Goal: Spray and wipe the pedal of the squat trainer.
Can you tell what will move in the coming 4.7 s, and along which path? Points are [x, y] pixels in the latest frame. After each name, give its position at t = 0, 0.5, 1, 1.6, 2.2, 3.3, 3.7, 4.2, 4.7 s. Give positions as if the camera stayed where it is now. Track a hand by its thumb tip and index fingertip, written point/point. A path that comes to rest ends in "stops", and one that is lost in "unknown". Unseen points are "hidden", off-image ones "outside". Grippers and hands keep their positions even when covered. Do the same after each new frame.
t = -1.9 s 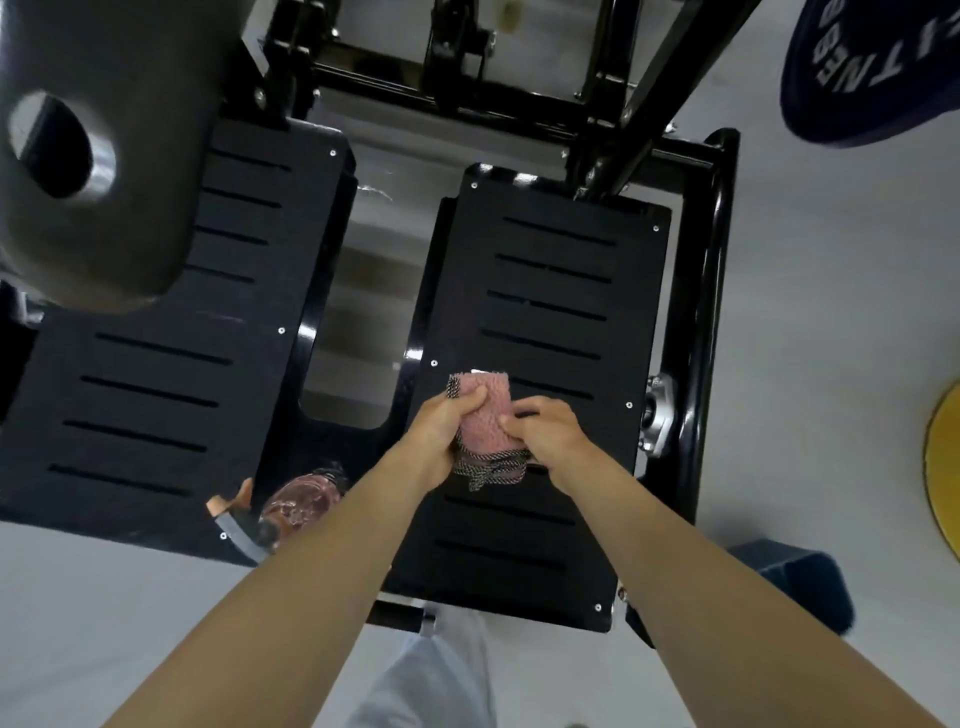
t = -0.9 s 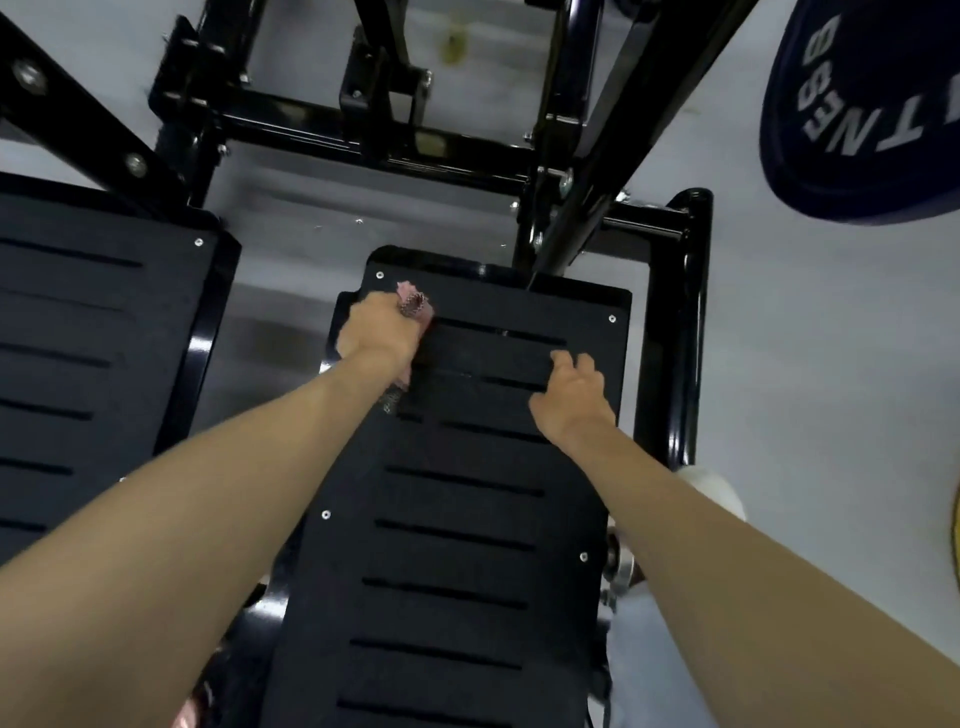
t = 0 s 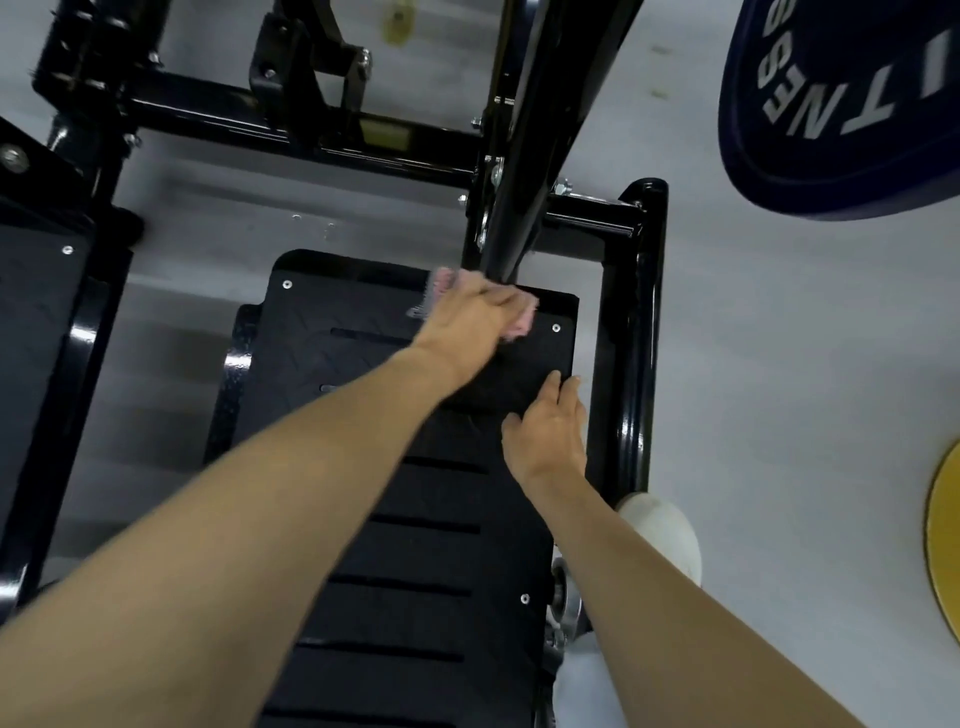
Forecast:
pink cleaning cloth: [475, 302] [525, 309] [350, 285] [284, 355] [401, 361] [311, 405] [319, 417] [286, 416] [367, 423]
left hand: [493, 313]/[524, 286] [543, 331]/[572, 303] [356, 320]/[390, 248] [314, 368]/[326, 326] [421, 394]/[454, 332] [331, 421]/[340, 360] [333, 433]/[351, 382] [293, 445]/[313, 381] [377, 450]/[415, 378]
right hand: [516, 410]/[563, 364] [525, 426]/[573, 378] [490, 424]/[531, 360] [478, 433]/[523, 370] [495, 440]/[542, 380] [492, 467]/[534, 401] [494, 475]/[537, 410] [496, 480]/[539, 415] [507, 483]/[544, 416]

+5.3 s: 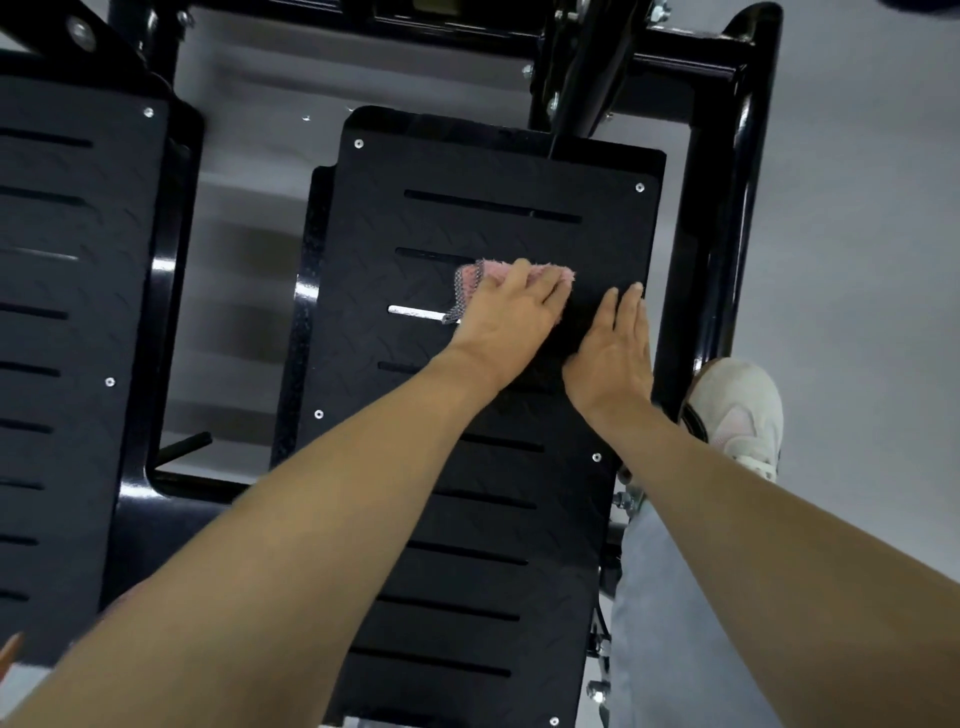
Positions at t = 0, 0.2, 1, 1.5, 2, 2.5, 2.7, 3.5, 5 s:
pink cleaning cloth: [510, 287] [405, 280] [414, 344] [362, 332] [463, 342] [462, 339] [350, 329] [478, 403] [368, 447]
left hand: [526, 316]/[571, 253] [416, 315]/[457, 237] [433, 363]/[447, 308] [363, 377]/[391, 316] [470, 373]/[512, 306] [466, 364]/[522, 303] [351, 370]/[391, 298] [484, 439]/[518, 378] [373, 484]/[402, 414]
right hand: [579, 355]/[625, 284] [571, 349]/[609, 279] [532, 374]/[604, 321] [534, 376]/[604, 323] [567, 374]/[613, 321] [568, 381]/[611, 320] [555, 390]/[602, 336] [544, 460]/[592, 401] [524, 499]/[567, 428]

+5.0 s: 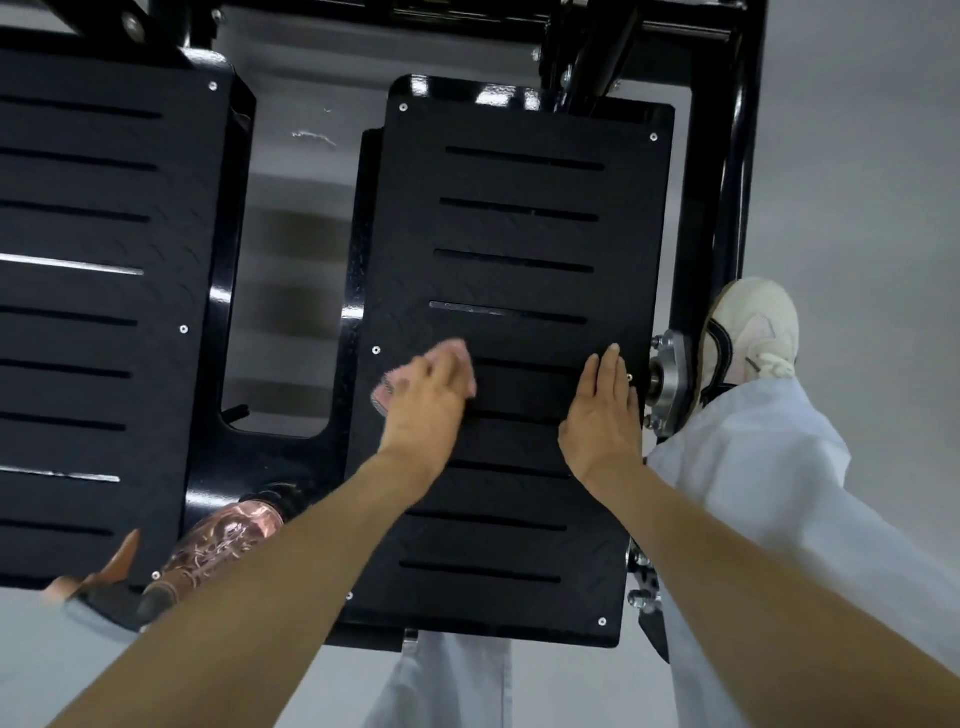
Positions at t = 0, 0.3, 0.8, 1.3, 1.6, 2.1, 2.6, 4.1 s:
pink cleaning cloth: [425, 375] [385, 372] [410, 374] [536, 391] [506, 392] [452, 381] [417, 429] [434, 428]
left hand: [430, 408]/[454, 345] [397, 406]/[414, 340] [423, 405]/[447, 337] [551, 413]/[577, 358] [516, 408]/[526, 364] [465, 414]/[491, 348] [416, 467]/[448, 410] [437, 463]/[478, 407]
right hand: [565, 419]/[602, 351] [556, 416]/[609, 365] [557, 440]/[598, 383] [588, 450]/[622, 390] [588, 449]/[623, 389] [580, 451]/[611, 389] [575, 480]/[608, 421] [611, 509]/[611, 419]

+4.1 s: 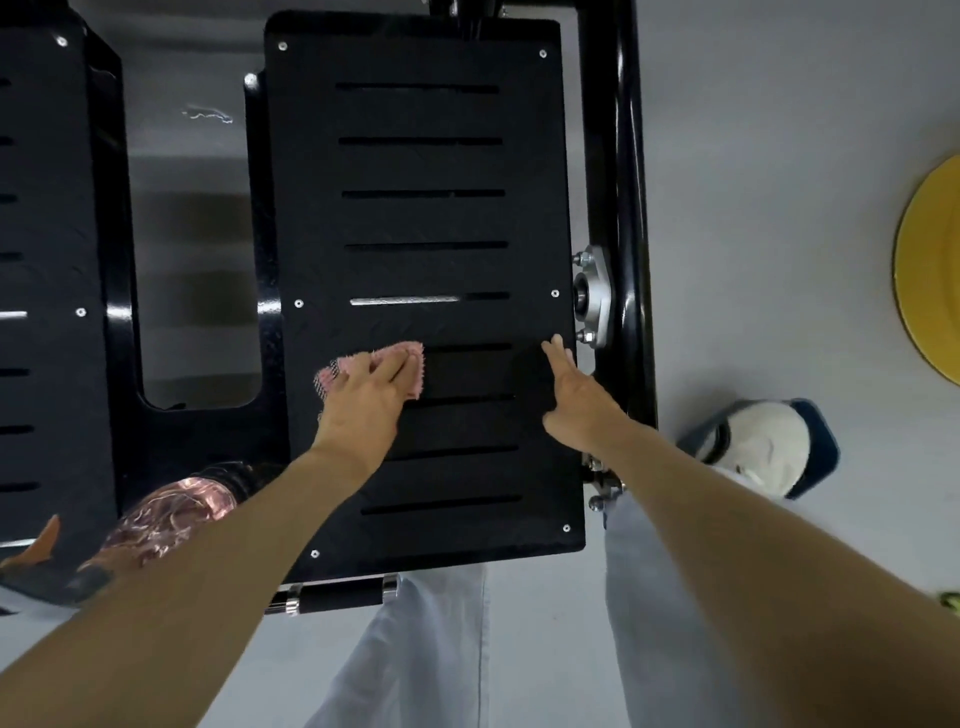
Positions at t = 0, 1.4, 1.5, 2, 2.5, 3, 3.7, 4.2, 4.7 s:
pink cleaning cloth: [370, 371] [485, 423] [486, 424] [458, 430] [362, 431] [332, 487] [371, 487] [475, 483] [455, 485]
left hand: [380, 406]/[412, 343] [504, 443]/[509, 390] [511, 439]/[516, 385] [481, 445]/[478, 393] [371, 463]/[395, 394] [351, 515]/[349, 444] [374, 516]/[403, 443] [493, 504]/[489, 441] [471, 501]/[475, 446]
right hand: [556, 419]/[544, 335] [546, 466]/[556, 394] [544, 469]/[553, 395] [539, 474]/[547, 399] [533, 471]/[542, 402] [524, 487]/[540, 418] [537, 494]/[544, 423] [559, 507]/[553, 437] [556, 513]/[555, 442]

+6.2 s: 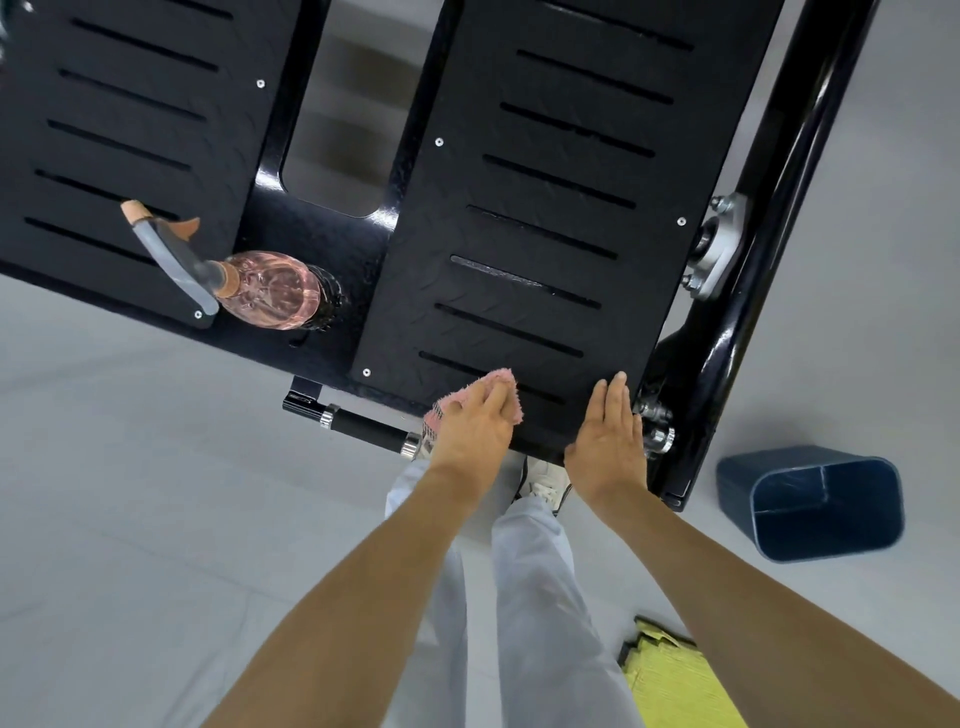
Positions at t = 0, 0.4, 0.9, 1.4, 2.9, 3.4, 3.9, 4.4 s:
pink cleaning cloth: [474, 401] [399, 377] [538, 422] [576, 441] [667, 233] [683, 180] [708, 111] outside
left hand: [477, 436]/[504, 375] [408, 407]/[422, 348] [544, 458]/[566, 412] [547, 463]/[558, 465] [651, 258]/[702, 279] [657, 205]/[709, 224] [698, 129]/[726, 150] [731, 11]/outside
right hand: [584, 439]/[613, 375] [583, 437]/[613, 376] [614, 471]/[621, 422] [663, 485]/[659, 439] [725, 296]/[794, 246] [765, 224]/[794, 216] [781, 220]/[788, 213] [777, 223]/[787, 215]

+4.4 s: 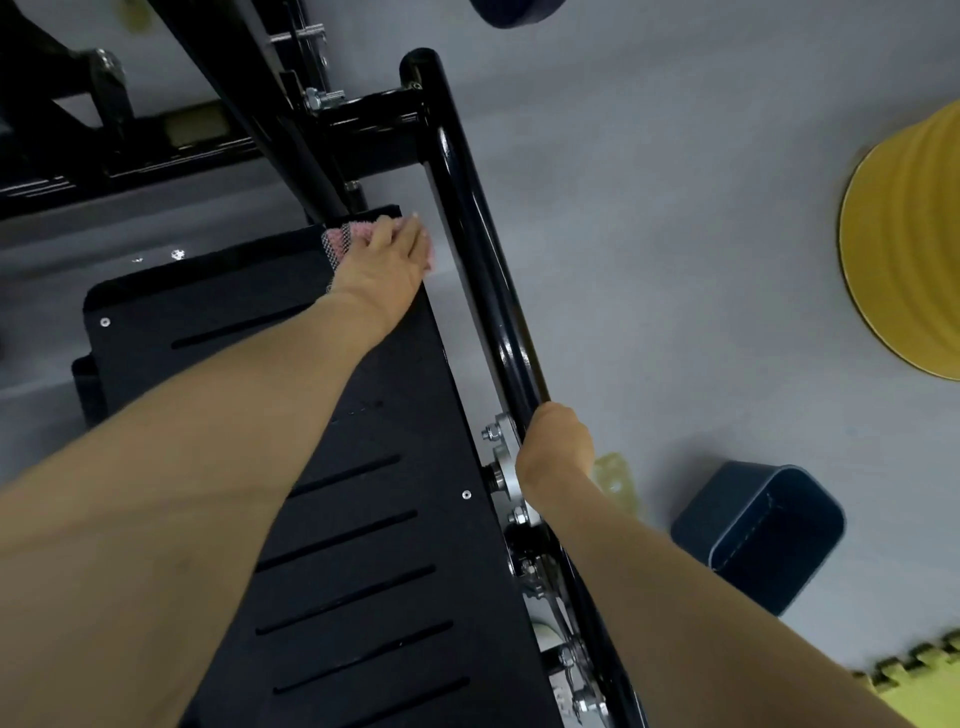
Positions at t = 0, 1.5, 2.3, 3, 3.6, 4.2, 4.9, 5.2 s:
pink cleaning cloth: [375, 246] [78, 344] [93, 397] [111, 556] [166, 630] outside outside outside
left hand: [376, 293]/[418, 218] [89, 390]/[61, 307] [70, 446]/[68, 381] [73, 590]/[101, 563] [148, 684]/[152, 628] outside outside outside
right hand: [543, 449]/[549, 422] [275, 453]/[307, 382] [276, 523]/[294, 447] [298, 634]/[300, 556] [302, 643]/[294, 565] outside/[340, 680] outside outside

